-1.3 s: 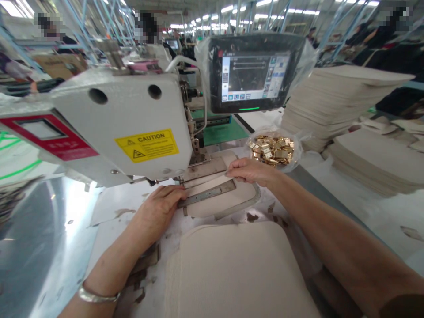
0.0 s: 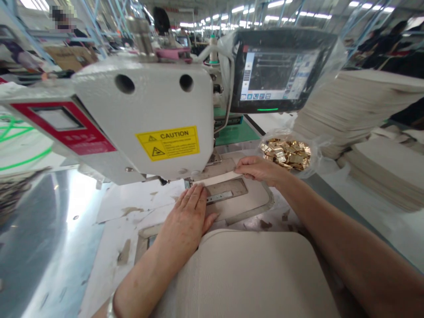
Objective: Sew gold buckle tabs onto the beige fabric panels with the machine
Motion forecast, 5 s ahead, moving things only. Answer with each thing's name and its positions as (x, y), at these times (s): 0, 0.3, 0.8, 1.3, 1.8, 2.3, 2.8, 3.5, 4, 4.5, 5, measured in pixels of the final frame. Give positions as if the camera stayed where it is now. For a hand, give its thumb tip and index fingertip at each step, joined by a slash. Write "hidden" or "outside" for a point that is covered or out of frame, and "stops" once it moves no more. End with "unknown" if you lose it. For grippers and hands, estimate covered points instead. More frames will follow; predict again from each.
beige strap with gold buckle: (219, 178) (219, 179) (220, 179) (225, 177) (239, 174) (232, 177) (231, 175) (232, 175) (232, 177) (232, 173) (236, 173)
left hand: (214, 213)/(207, 192) (216, 213)/(206, 189) (224, 208)/(209, 189) (230, 205)/(222, 183) (243, 199)/(238, 178) (232, 193)/(231, 180) (233, 194)/(231, 179) (232, 195)/(232, 180) (233, 196)/(232, 182) (239, 195)/(240, 178) (238, 194)/(238, 178)
right hand: (234, 172)/(239, 174) (234, 173)/(238, 174) (235, 172)/(239, 173) (235, 173)/(240, 173) (241, 171)/(249, 176) (238, 173)/(245, 177) (236, 171)/(241, 173) (235, 172)/(244, 168) (236, 173)/(244, 171) stops

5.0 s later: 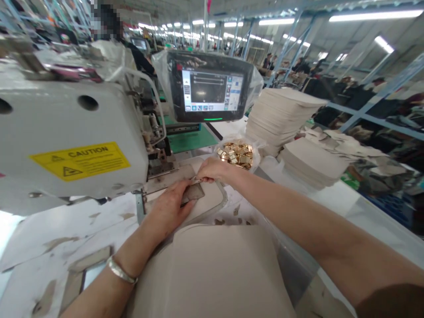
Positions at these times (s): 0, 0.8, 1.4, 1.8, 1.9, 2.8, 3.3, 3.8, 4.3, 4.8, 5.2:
beige fabric panel: (200, 194) (200, 194) (200, 194) (200, 194) (200, 194) (200, 194) (200, 194) (200, 194) (200, 194) (132, 222) (115, 219)
beige strap with gold buckle: (191, 179) (191, 181) (191, 181) (191, 182) (191, 182) (182, 185) (177, 187) (174, 188) (169, 191) (136, 203) (119, 202)
left hand: (193, 199)/(193, 183) (192, 199)/(190, 182) (192, 199)/(191, 182) (192, 199)/(191, 182) (192, 199)/(192, 182) (200, 198)/(198, 184) (173, 212)/(161, 201) (162, 213)/(149, 204) (154, 217)/(139, 209) (114, 234)/(101, 231) (88, 238)/(79, 231)
right hand: (196, 181)/(199, 178) (196, 178)/(200, 178) (196, 179)/(200, 179) (195, 177)/(200, 178) (195, 177)/(200, 178) (198, 181)/(201, 183) (198, 181)/(202, 183) (198, 180)/(202, 182) (192, 184)/(195, 184) (169, 194)/(170, 195) (154, 196)/(154, 197)

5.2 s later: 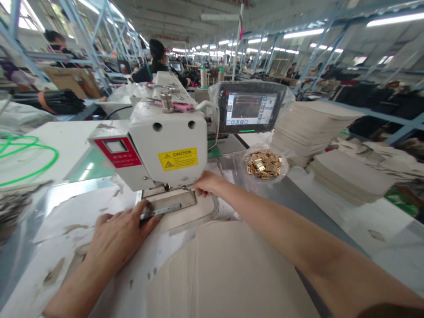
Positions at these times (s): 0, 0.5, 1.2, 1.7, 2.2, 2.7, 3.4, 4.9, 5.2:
beige fabric panel: (178, 202) (200, 197) (215, 193) (215, 193) (267, 166) (270, 184) (281, 190) hidden hidden
beige strap with gold buckle: (172, 193) (194, 187) (209, 183) (210, 183) (261, 165) (273, 185) (287, 195) hidden hidden
left hand: (157, 215)/(147, 210) (177, 212)/(171, 202) (190, 211)/(188, 201) (196, 228)/(194, 232) (238, 210)/(227, 195) (272, 232)/(258, 213) (280, 241)/(266, 225) outside/(269, 257) outside/(234, 263)
right hand: (195, 191)/(197, 192) (213, 185)/(217, 184) (227, 180)/(231, 180) (230, 179)/(233, 180) (287, 143)/(285, 143) (294, 150)/(293, 143) (314, 157)/(306, 151) (295, 254)/(294, 236) (272, 274)/(269, 237)

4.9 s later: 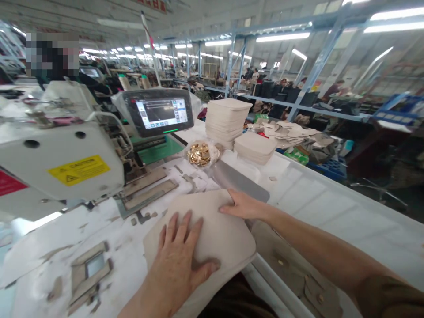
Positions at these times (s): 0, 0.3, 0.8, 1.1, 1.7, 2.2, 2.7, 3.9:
beige fabric panel: (207, 240) (207, 240) (183, 264) (186, 261) (185, 190) (163, 196) (152, 195) (150, 192)
left hand: (211, 262)/(201, 222) (181, 278)/(172, 239) (169, 248)/(150, 223) (152, 239)/(147, 235) (162, 245)/(169, 237) (120, 250)/(141, 227) (124, 248)/(147, 226) (124, 251)/(144, 225)
right hand: (219, 211)/(222, 201) (201, 231)/(201, 208) (205, 243)/(192, 246) (201, 211)/(196, 209) (190, 167)/(188, 168) (170, 169)/(168, 169) (189, 203)/(179, 193) (188, 201)/(180, 191)

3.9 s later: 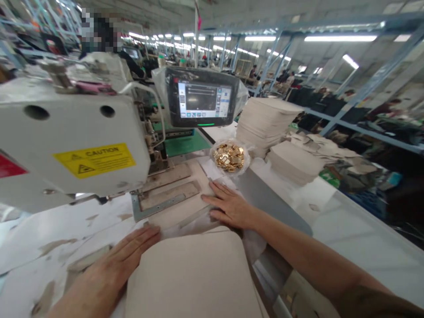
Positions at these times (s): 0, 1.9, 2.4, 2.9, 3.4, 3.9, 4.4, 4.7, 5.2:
beige fabric strap: hidden hidden outside (137, 229) (181, 200) (184, 197) (184, 198) (176, 189) (167, 188)
gold buckle: hidden hidden (216, 169) (191, 191) (191, 193) (188, 196) (193, 194) (189, 182) (191, 178)
left hand: (133, 261)/(161, 236) (109, 282)/(136, 257) unknown

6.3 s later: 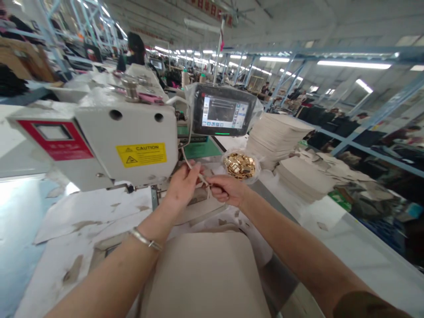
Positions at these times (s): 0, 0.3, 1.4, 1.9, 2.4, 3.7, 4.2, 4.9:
beige fabric strap: (192, 168) (202, 171) (218, 183) (203, 191) (190, 187) stops
gold buckle: (209, 187) (224, 188) (228, 177) (212, 189) (203, 180) hidden hidden (204, 184)
right hand: (206, 176)/(212, 183) (224, 186)/(222, 194) (231, 182)/(222, 176) (208, 191)/(215, 195) (192, 183)/(205, 182) (194, 183)/(201, 180) (191, 184)/(201, 183) (200, 184)/(209, 185)

